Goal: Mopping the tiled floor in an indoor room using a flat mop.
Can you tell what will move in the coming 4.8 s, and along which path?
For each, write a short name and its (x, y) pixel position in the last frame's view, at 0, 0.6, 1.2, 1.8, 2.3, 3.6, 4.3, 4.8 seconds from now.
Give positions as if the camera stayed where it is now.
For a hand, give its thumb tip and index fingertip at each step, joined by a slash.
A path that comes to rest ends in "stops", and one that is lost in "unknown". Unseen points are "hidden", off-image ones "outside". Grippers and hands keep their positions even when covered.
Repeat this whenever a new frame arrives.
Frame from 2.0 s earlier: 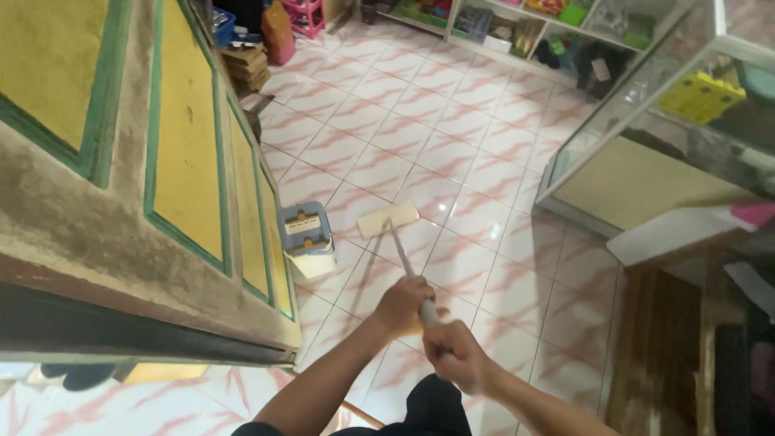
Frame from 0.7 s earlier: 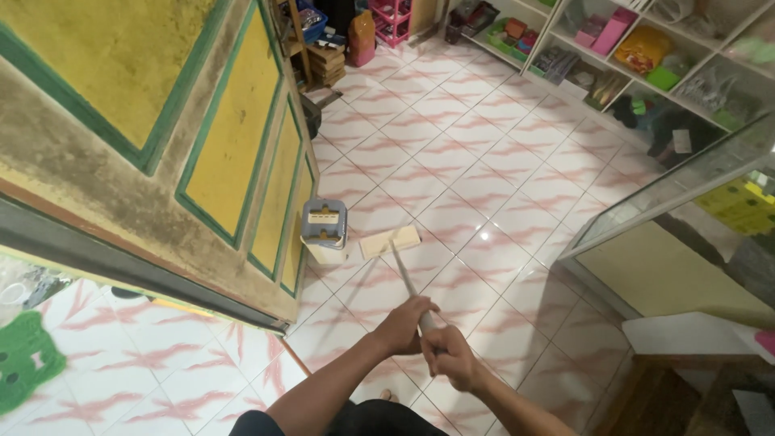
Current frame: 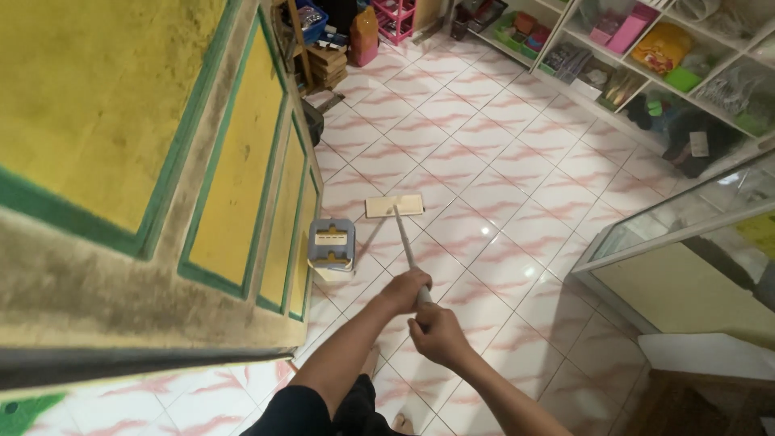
flat mop with cream head and grey handle: (395, 208) (403, 134) (434, 193) (469, 323) (477, 199) (495, 266) (517, 226) (540, 115)
left hand: (428, 302)/(426, 288) (404, 223)/(415, 201) (459, 294)/(457, 278) outside/(499, 408) (453, 279)/(462, 275) (498, 369)/(505, 354) (509, 316)/(515, 304) (511, 204)/(520, 195)
right hand: (411, 323)/(422, 328) (395, 218)/(398, 224) (451, 303)/(453, 311) outside (437, 298)/(444, 304) (500, 388)/(514, 402) (507, 316)/(509, 329) (504, 166)/(505, 186)

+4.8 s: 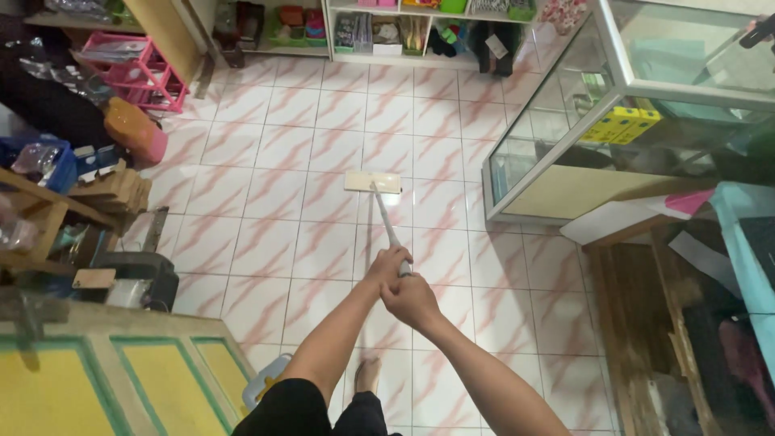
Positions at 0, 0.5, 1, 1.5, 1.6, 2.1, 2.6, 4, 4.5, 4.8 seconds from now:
flat mop with cream head and grey handle: (373, 184) (378, 168) (416, 328) (407, 275) (403, 242) (394, 112) (406, 121) (389, 313) (394, 326) outside
left hand: (408, 277)/(410, 260) (410, 256)/(415, 244) outside/(492, 423) (448, 372)/(453, 356) (436, 332)/(443, 317) (410, 191)/(420, 170) (420, 204)/(424, 200) (419, 388)/(424, 381) (440, 421)/(443, 413) outside
right hand: (381, 286)/(396, 304) (395, 259)/(406, 278) outside (423, 412)/(455, 433) (411, 361)/(435, 376) (388, 188)/(400, 196) (399, 203)/(413, 214) outside outside outside

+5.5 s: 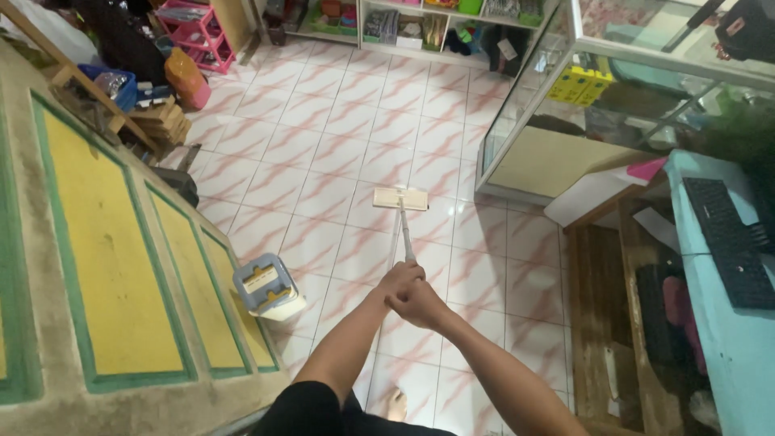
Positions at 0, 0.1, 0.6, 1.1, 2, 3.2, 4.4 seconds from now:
flat mop with cream head and grey handle: (401, 200) (394, 211) (346, 250) (334, 165) (299, 270) (326, 282) (278, 194)
left hand: (419, 283)/(421, 279) (419, 302)/(420, 299) (407, 340)/(410, 321) (366, 239)/(370, 237) (409, 327)/(404, 314) (440, 333)/(430, 323) (357, 279)/(357, 267)
right hand: (389, 296)/(408, 311) (388, 317)/(411, 330) (374, 357)/(407, 366) (328, 240)/(347, 251) (393, 372)/(425, 360) (430, 372)/(461, 360) (333, 295)/(353, 301)

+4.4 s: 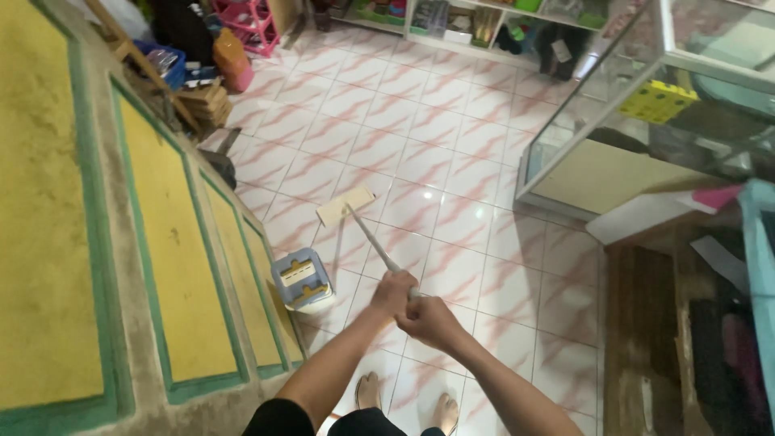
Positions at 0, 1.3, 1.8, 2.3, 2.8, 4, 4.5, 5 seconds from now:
flat mop with cream head and grey handle: (348, 206) (446, 288) outside outside (384, 368) outside (321, 370) (323, 351)
left hand: (414, 300)/(415, 287) (451, 353)/(456, 342) outside outside (408, 401)/(411, 403) outside outside/(384, 414) (388, 422)/(381, 388)
right hand: (398, 319)/(418, 328) (416, 402)/(429, 421) outside outside outside outside outside outside

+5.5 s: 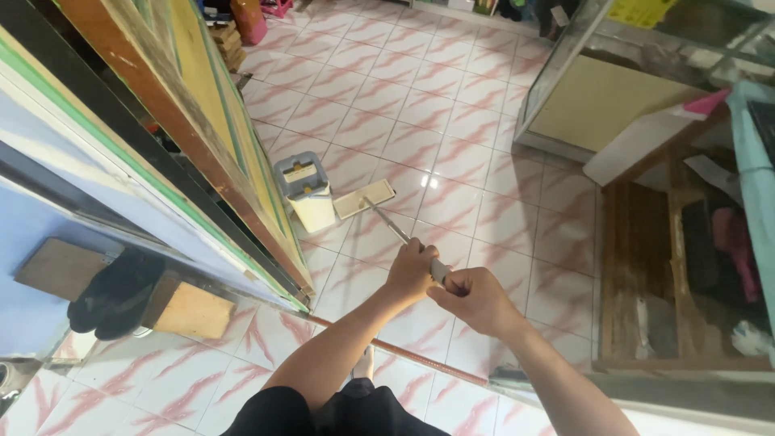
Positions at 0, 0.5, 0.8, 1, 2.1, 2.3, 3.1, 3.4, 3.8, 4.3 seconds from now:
flat mop with cream head and grey handle: (366, 200) (408, 242) (413, 185) (415, 169) (481, 212) (474, 166) (467, 142) (455, 192) (450, 200) (475, 129)
left hand: (445, 272)/(435, 257) (460, 326)/(460, 315) (440, 261)/(439, 250) (428, 241)/(435, 234) (482, 322)/(486, 312) (472, 262)/(476, 254) (467, 259)/(482, 238) (478, 334)/(495, 319) (479, 335)/(491, 317) (485, 199)/(486, 194)
right hand: (432, 290)/(468, 305) (444, 373)/(484, 390) (416, 285)/(431, 293) (410, 265)/(426, 279) (460, 340)/(483, 362) (445, 263)/(460, 280) (455, 247)/(457, 259) (476, 369)/(499, 393) (468, 358)/(483, 372) (458, 172)/(470, 187)

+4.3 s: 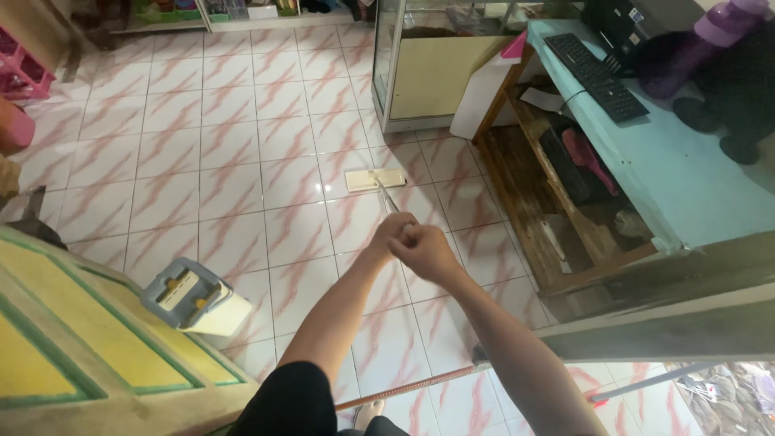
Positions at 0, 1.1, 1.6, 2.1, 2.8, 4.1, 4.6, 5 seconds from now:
flat mop with cream head and grey handle: (377, 179) (373, 233) (405, 206) (417, 126) (419, 130) (381, 137) (408, 172) (463, 243)
left hand: (416, 235)/(414, 230) (413, 315)/(409, 301) (427, 282)/(427, 270) (432, 189)/(439, 197) (446, 223)/(450, 206) (402, 179)/(406, 172) (445, 227)/(445, 203) (515, 305)/(527, 291)
right hand: (391, 244)/(411, 252) (392, 334)/(419, 341) (412, 301)/(427, 314) (424, 221)/(430, 225) (442, 231)/(452, 234) (396, 188)/(401, 200) (441, 223)/(456, 235) (532, 304)/(542, 325)

